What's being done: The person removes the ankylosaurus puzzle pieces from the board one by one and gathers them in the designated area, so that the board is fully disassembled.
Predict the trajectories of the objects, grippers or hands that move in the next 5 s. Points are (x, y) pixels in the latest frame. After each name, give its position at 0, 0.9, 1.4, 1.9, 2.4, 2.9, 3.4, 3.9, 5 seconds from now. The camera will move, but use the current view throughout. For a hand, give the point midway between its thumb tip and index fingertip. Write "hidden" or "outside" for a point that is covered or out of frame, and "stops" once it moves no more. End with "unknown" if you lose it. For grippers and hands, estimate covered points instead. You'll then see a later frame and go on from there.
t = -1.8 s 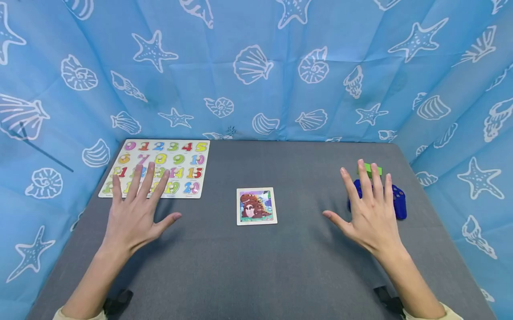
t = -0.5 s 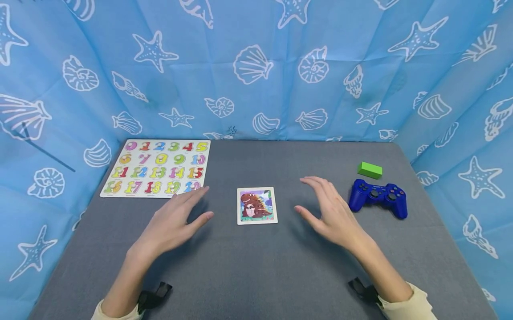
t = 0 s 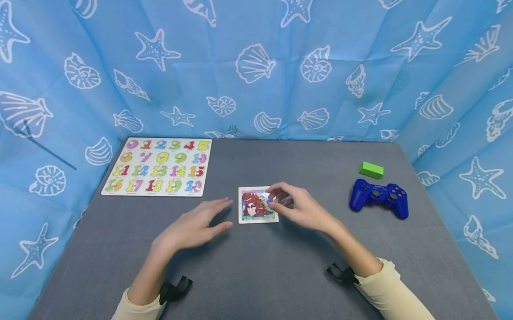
left hand: (237, 212) (249, 212) stops
right hand: (273, 199) (251, 195) stops

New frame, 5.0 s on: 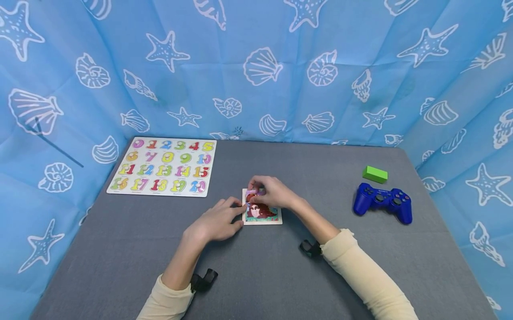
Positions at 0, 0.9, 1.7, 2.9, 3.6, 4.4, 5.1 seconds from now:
purple and brown corner puzzle piece: (252, 195) (277, 192) (292, 191) hidden hidden hidden hidden
right hand: (255, 196) (283, 190) (297, 190) (288, 191) (268, 196) (260, 198) (259, 198)

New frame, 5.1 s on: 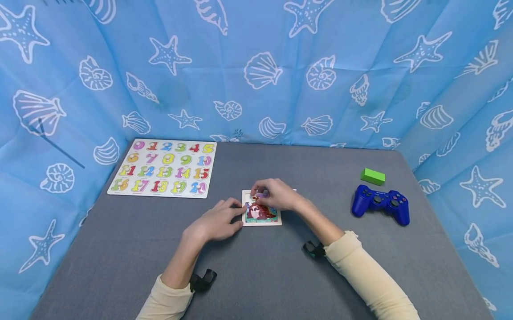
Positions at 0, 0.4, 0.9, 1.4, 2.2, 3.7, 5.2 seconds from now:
purple and brown edge puzzle piece: (261, 196) (262, 195) (272, 193) (293, 189) (303, 192) stops
right hand: (259, 199) (262, 198) (277, 193) (296, 188) (307, 190) (303, 192) (270, 203)

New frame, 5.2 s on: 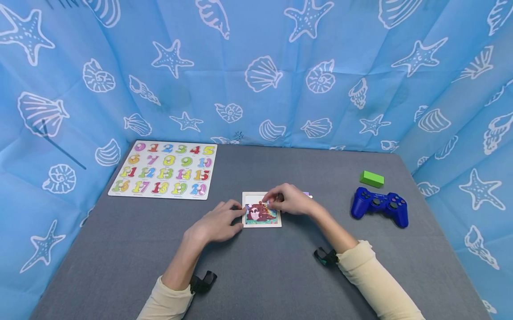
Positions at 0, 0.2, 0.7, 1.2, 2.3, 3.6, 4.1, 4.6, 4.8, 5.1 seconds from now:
white and green corner puzzle piece: (272, 200) (272, 200) (271, 200) (271, 200) (271, 197) (304, 197) (315, 196) stops
right hand: (270, 205) (271, 206) (272, 205) (272, 204) (272, 201) (308, 195) (321, 193) stops

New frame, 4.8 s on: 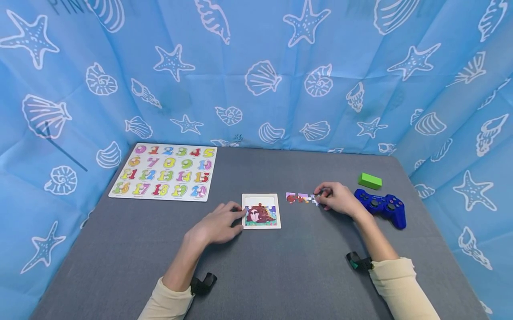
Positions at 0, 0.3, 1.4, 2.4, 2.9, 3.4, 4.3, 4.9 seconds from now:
blue and brown edge puzzle piece: (251, 211) (251, 211) (251, 211) (251, 210) (251, 209) (251, 209) (251, 208) (268, 206)
right hand: (320, 197) (319, 197) (271, 203) (253, 210) (254, 209) (254, 209) (256, 207) (272, 205)

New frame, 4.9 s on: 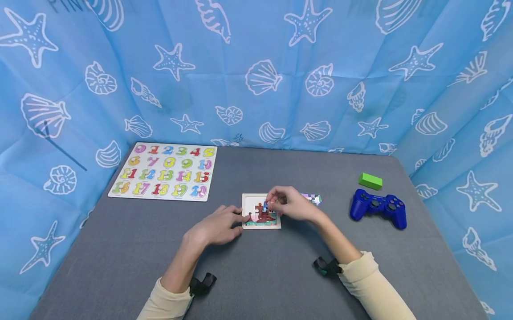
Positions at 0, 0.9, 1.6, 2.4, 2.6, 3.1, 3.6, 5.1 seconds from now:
blue and brown edge puzzle piece: (269, 206) (292, 207) (292, 208) hidden hidden hidden hidden hidden
right hand: (273, 205) (295, 206) (297, 206) (281, 205) (276, 207) (265, 209) stops

